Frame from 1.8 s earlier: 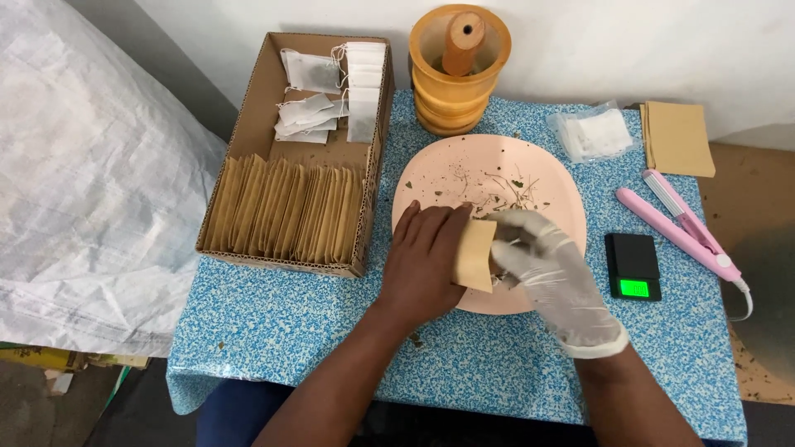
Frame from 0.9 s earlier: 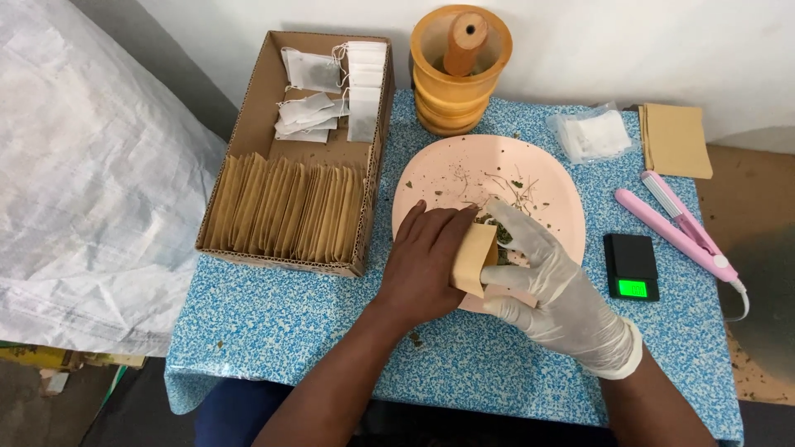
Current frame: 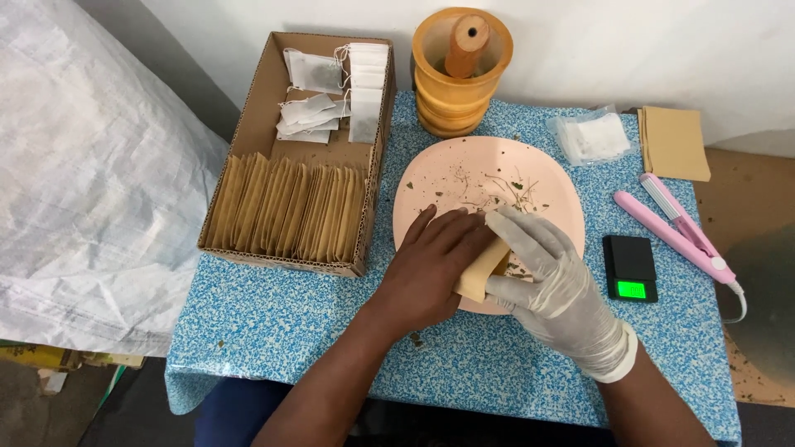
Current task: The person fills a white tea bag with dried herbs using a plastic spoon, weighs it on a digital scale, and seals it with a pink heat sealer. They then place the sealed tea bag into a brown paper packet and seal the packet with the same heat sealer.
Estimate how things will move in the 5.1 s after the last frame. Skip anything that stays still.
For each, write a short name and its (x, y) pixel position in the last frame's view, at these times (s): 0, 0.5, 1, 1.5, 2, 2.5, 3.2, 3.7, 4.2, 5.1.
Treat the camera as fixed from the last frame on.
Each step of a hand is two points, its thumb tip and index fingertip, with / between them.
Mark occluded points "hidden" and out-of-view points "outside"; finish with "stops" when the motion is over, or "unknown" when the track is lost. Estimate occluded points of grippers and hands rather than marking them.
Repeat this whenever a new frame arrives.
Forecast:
brown paper packet: (479, 269) (487, 264) (488, 262) (485, 266) (488, 266) (488, 272) (488, 269) (487, 269) (488, 272) (503, 288)
left hand: (454, 276)/(497, 228) (466, 267)/(498, 229) (461, 265)/(493, 235) (465, 274)/(498, 241) (465, 278)/(494, 235) (453, 273)/(489, 238) (451, 274)/(491, 241) (452, 275)/(489, 242) (456, 276)/(493, 248) (502, 303)/(505, 235)
right hand: (478, 296)/(486, 281) (484, 285)/(499, 280) (489, 277)/(498, 269) (489, 281)/(498, 270) (495, 281)/(495, 272) (490, 295)/(503, 293) (510, 298)/(513, 280) (501, 297)/(508, 283) (506, 293)/(514, 283) (524, 290)/(517, 290)

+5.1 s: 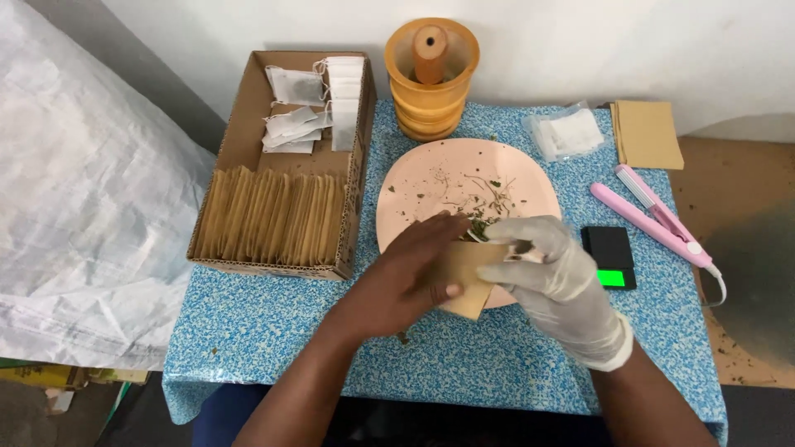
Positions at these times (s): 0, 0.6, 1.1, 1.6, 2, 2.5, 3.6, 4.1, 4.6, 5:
brown paper packet: (470, 277) (451, 260) (456, 248) (481, 228) (480, 235) (483, 248) (483, 251) (482, 252) (486, 243) (494, 229)
pink heat sealer: (652, 219) (652, 219) (649, 209) (679, 192) (553, 235) (525, 241) (523, 242) (521, 243) (531, 237) (547, 229)
left hand: (465, 291)/(470, 227) (444, 251)/(441, 249) (448, 238)/(449, 231) (473, 222)/(469, 221) (471, 230)/(464, 232) (475, 241)/(484, 219) (476, 243)/(485, 219) (475, 244)/(484, 223) (475, 241)/(481, 224) (452, 211)/(459, 205)
right hand: (490, 278)/(482, 277) (571, 227)/(576, 184) (645, 222)/(656, 194) (669, 215)/(696, 181) (544, 270)/(557, 202) (522, 268)/(537, 219) (520, 262)/(532, 225) (520, 262)/(533, 227) (528, 263)/(541, 222) (542, 252)/(552, 216)

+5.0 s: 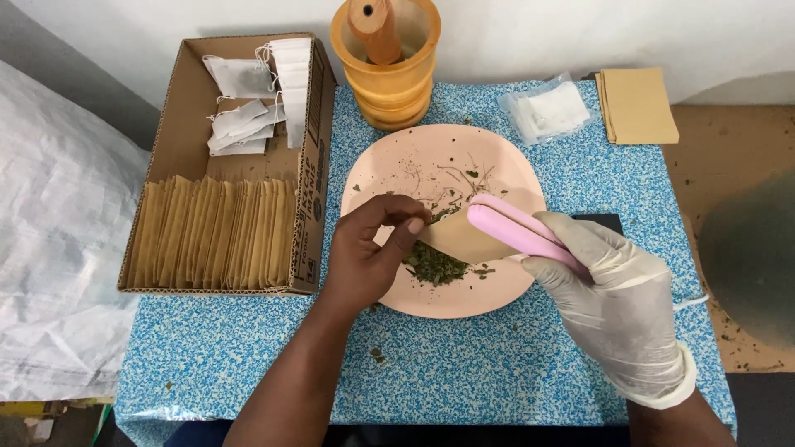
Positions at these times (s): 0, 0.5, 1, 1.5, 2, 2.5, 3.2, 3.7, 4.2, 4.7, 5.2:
pink heat sealer: (527, 235) (523, 237) (519, 239) (518, 239) (516, 239) (514, 240) stops
left hand: (415, 220)/(423, 212) (426, 228)/(433, 219) (432, 234)/(437, 225) stops
right hand: (522, 262)/(532, 219) (521, 265)/(535, 218) (517, 266)/(529, 221) (516, 265)/(529, 218) (514, 268)/(531, 219) (514, 268)/(529, 220) stops

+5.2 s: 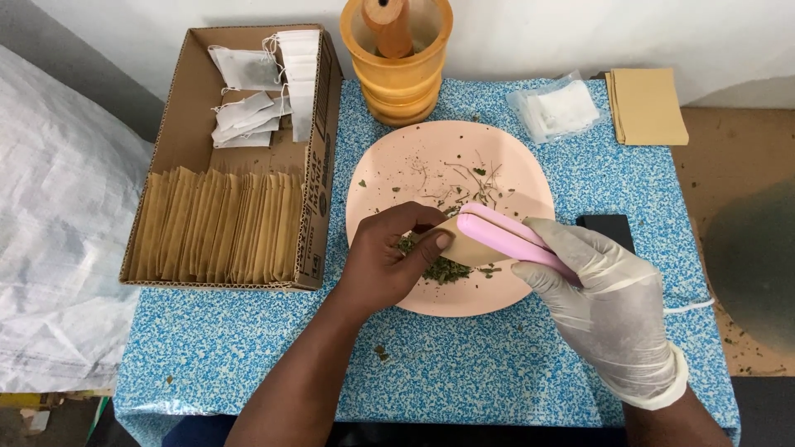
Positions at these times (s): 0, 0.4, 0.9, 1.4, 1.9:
pink heat sealer: (518, 241) (515, 243) (501, 250) stops
right hand: (518, 269)/(535, 221) (514, 271)/(534, 224) (500, 270)/(516, 228) stops

